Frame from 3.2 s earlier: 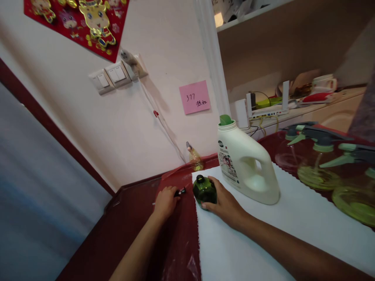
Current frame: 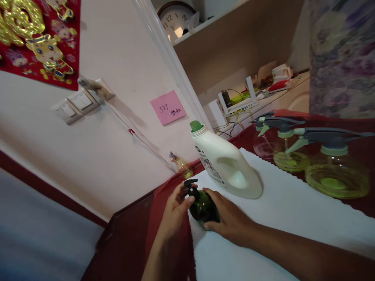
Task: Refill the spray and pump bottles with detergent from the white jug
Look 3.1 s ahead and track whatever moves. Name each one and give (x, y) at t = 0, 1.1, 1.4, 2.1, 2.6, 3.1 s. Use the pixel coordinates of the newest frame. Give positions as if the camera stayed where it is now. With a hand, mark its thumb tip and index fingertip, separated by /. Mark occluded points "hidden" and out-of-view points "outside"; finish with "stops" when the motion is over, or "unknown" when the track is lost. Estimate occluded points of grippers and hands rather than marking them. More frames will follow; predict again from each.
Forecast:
round dark green bottle: (203, 208) (202, 208) (202, 207) (202, 208) (201, 212) (230, 224)
black pump head with white tube: (192, 189) (190, 190) (191, 188) (191, 190) (192, 190) (217, 189)
left hand: (195, 195)/(194, 184) (197, 195)/(194, 185) (193, 194)/(191, 186) (199, 203)/(198, 185) (204, 225)/(202, 195) (199, 222)/(196, 184)
right hand: (208, 225)/(202, 189) (207, 227)/(201, 190) (207, 226)/(201, 189) (208, 228)/(202, 190) (203, 230)/(199, 192) (241, 257)/(226, 190)

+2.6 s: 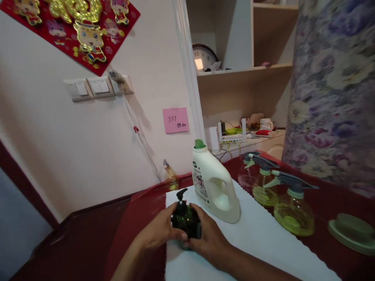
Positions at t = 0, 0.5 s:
round dark green bottle: (186, 225) (214, 239)
black pump head with white tube: (182, 201) (209, 204)
left hand: (189, 237)/(190, 208) (189, 231)/(190, 195)
right hand: (184, 245)/(186, 204) (221, 272)/(215, 207)

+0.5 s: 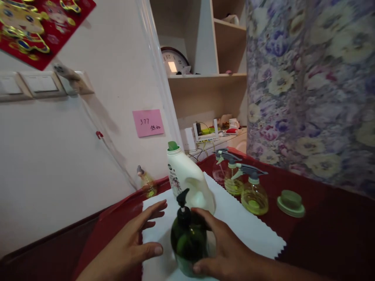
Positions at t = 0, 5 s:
round dark green bottle: (189, 242) (257, 221)
black pump head with white tube: (183, 207) (253, 192)
small yellow ribbed spray bottle: (147, 183) (157, 227)
left hand: (162, 242)/(164, 202) (159, 248)/(141, 218)
right hand: (195, 274)/(190, 209) outside

